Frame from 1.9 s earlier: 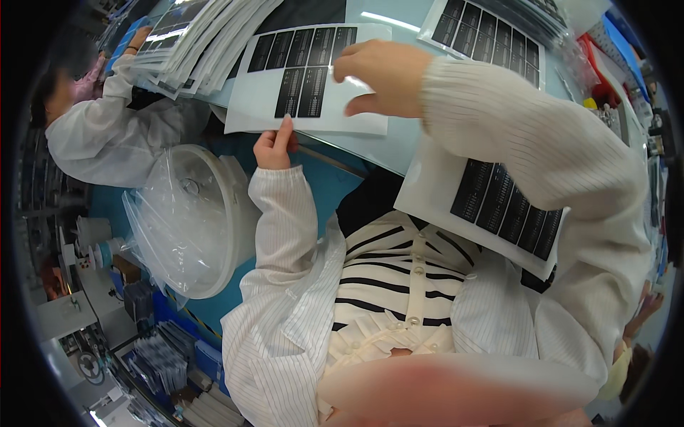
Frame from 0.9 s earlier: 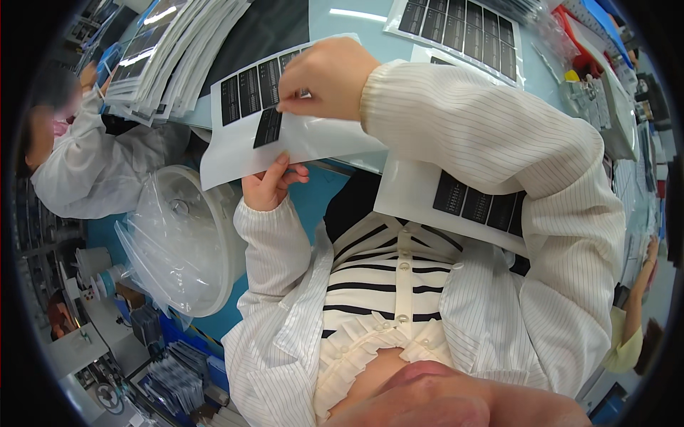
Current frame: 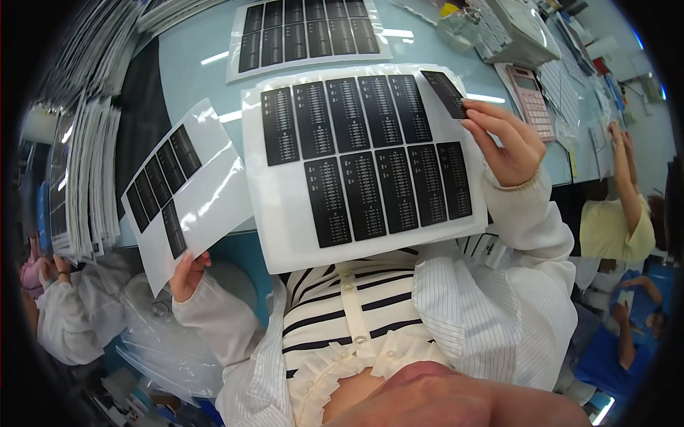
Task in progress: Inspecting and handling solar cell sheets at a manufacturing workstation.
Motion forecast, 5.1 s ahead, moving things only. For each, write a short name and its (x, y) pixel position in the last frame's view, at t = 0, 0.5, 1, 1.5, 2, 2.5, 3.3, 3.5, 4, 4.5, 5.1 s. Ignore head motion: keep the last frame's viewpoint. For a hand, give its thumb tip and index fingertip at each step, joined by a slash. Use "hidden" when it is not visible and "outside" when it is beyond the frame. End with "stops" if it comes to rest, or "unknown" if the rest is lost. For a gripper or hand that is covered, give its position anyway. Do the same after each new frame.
white backing sheet with a few black panels: (184, 192) (183, 196) (183, 195) (182, 195) (183, 196) (174, 197) (192, 185) (174, 171) (168, 163) stops
black rectangular printed panel: (444, 94) (437, 101) (434, 103) (433, 105) (428, 100) stops
black rectangular printed panel: (173, 228) (170, 232) (171, 232) (170, 232) (175, 228) (176, 225) (141, 132) (237, 175) (279, 206) stops
white sheet with two rows of black panels: (369, 155) (369, 155) (369, 155) (369, 155) (369, 155) (369, 155) (369, 155) (369, 155) (369, 155) (352, 150) (348, 150)
left hand: (184, 258)/(186, 239) (181, 259)/(182, 241) (181, 259)/(183, 241) (180, 258)/(183, 240) (191, 257)/(190, 239) (203, 250)/(193, 228) (193, 241)/(186, 220) (155, 227)/(159, 223) (203, 232)/(220, 224) (251, 220)/(247, 193) (255, 223)/(244, 193)
right hand: (472, 120)/(477, 110) (463, 132)/(466, 120) (459, 136)/(462, 123) (456, 138)/(459, 129) (442, 120)/(438, 101) (204, 237)/(196, 224) (126, 100)/(143, 108) (289, 179)/(272, 169) (321, 238)/(316, 229) (327, 247)/(319, 236) (330, 245)/(320, 234)

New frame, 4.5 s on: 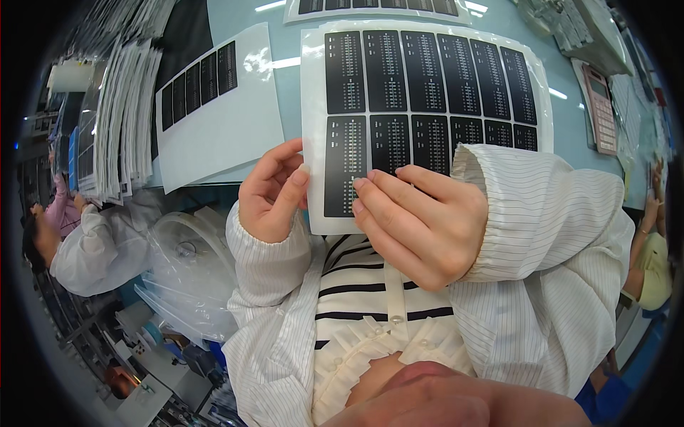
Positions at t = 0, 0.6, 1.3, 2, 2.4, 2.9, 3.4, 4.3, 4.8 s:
black rectangular printed panel: (519, 85) (519, 85) (529, 91) (569, 87) (544, 36) outside outside outside outside
black rectangular printed panel: (345, 165) (346, 163) (342, 163) (361, 153) (332, 104) (324, 19) (318, 9) outside outside
white sheet with two rows of black panels: (422, 115) (419, 115) (436, 120) (473, 116) (451, 67) outside outside outside outside
left hand: (304, 172)/(302, 142) (308, 175)/(299, 141) (302, 134)/(297, 140) (310, 113)/(301, 131) (288, 65)/(286, 79) outside (310, 36)/outside (336, 83)/(341, 36) (342, 81)/(336, 32)
right hand: (385, 215)/(380, 202) (387, 213)/(379, 199) (558, 137)/(553, 135) (589, 133)/(588, 148) (574, 80)/(581, 95) (466, 6)/(482, 8) (455, 35)/(472, 3) (408, 63)/(390, 36) (369, 44)/(349, 21)

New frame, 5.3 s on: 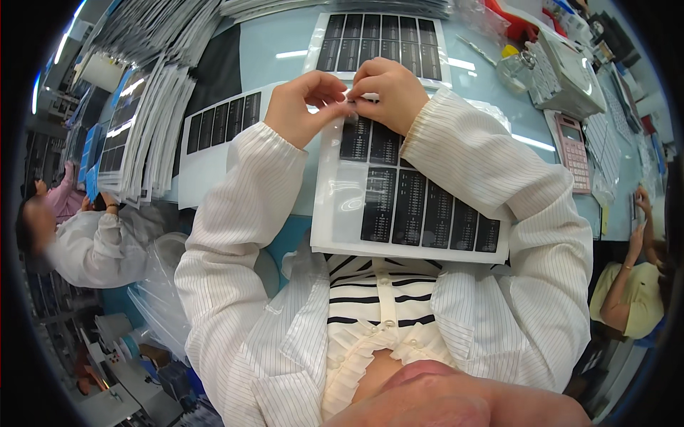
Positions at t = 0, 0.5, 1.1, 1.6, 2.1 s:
clear plastic protective film: (415, 171) (412, 171) (418, 189) (454, 213) (490, 233)
left hand: (349, 112)/(343, 94) (346, 88)/(338, 105) (335, 89)/(328, 100) (334, 88)/(325, 98) (333, 84)/(323, 93)
right hand: (362, 99)/(356, 94) (370, 114)/(375, 112) (471, 219)/(466, 221) (522, 262)/(519, 263) (555, 282)/(554, 278)

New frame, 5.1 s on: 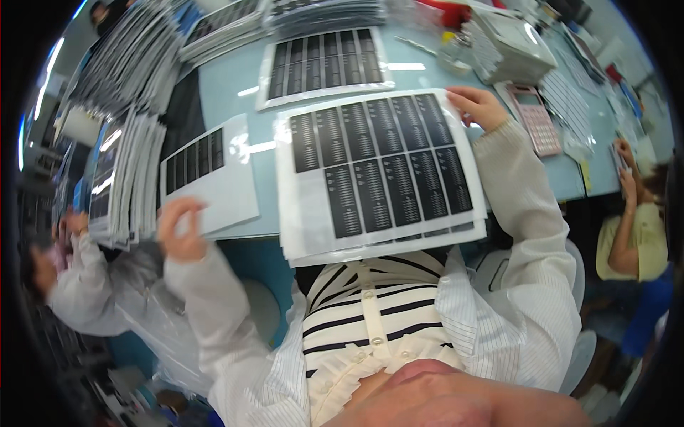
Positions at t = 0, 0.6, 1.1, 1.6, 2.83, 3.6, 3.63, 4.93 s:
white sheet with eleven black panels: (376, 160) (377, 165) (379, 170) (379, 173) (373, 151) (370, 138) stops
left hand: (192, 209)/(194, 207) (287, 179)/(275, 189) (286, 176)/(273, 187) (282, 171)/(272, 183) (258, 152)/(265, 160) (267, 149)/(267, 157) stops
right hand: (450, 97)/(445, 93) (451, 99)/(447, 88) (450, 96)/(449, 96) (456, 95)/(452, 91) (491, 104)/(483, 104) (497, 98)/(492, 101) stops

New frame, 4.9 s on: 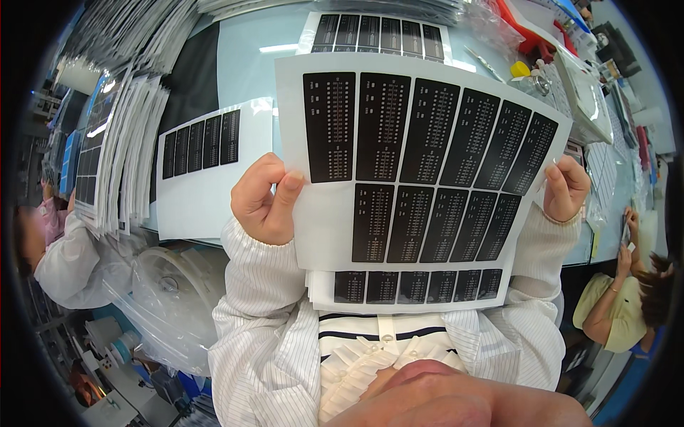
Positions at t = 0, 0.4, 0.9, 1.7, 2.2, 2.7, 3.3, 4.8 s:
white sheet with eleven black panels: (422, 184) (428, 184) (427, 182) (422, 168) (425, 174) (427, 156) (430, 156) (417, 177)
left hand: (300, 172)/(296, 178) (294, 173)/(294, 180) (304, 166)/(300, 179) (335, 152)/(330, 169) (306, 170)/(310, 179) (177, 214)/(179, 205) (97, 135)/(87, 132) (330, 184)/(310, 201)
right hand: (552, 171)/(543, 165) (546, 167)/(539, 167) (540, 164)/(535, 168) (517, 152)/(512, 149) (519, 150)/(514, 148) (516, 147)/(512, 143) stops

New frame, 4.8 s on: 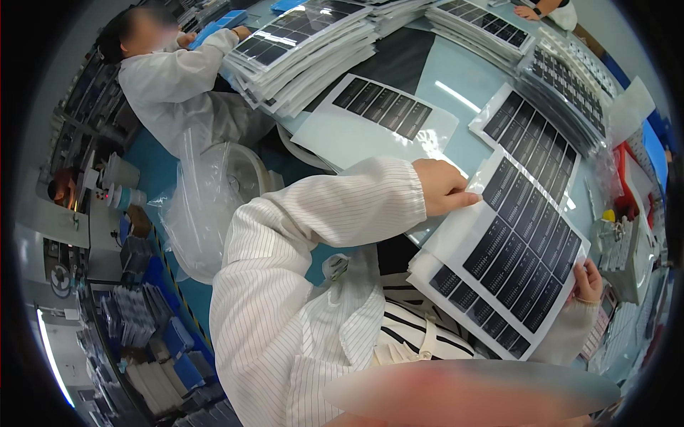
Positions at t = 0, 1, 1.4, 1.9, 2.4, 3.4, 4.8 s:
left hand: (476, 199)/(447, 203) (481, 191)/(465, 206) (476, 188)/(465, 201) (461, 180)/(455, 190) (453, 175)/(449, 184) (448, 172)/(437, 182) (449, 169)/(439, 179)
right hand: (580, 264)/(576, 262) (571, 287)/(564, 290) (570, 287)/(563, 293) (578, 289)/(572, 297) stops

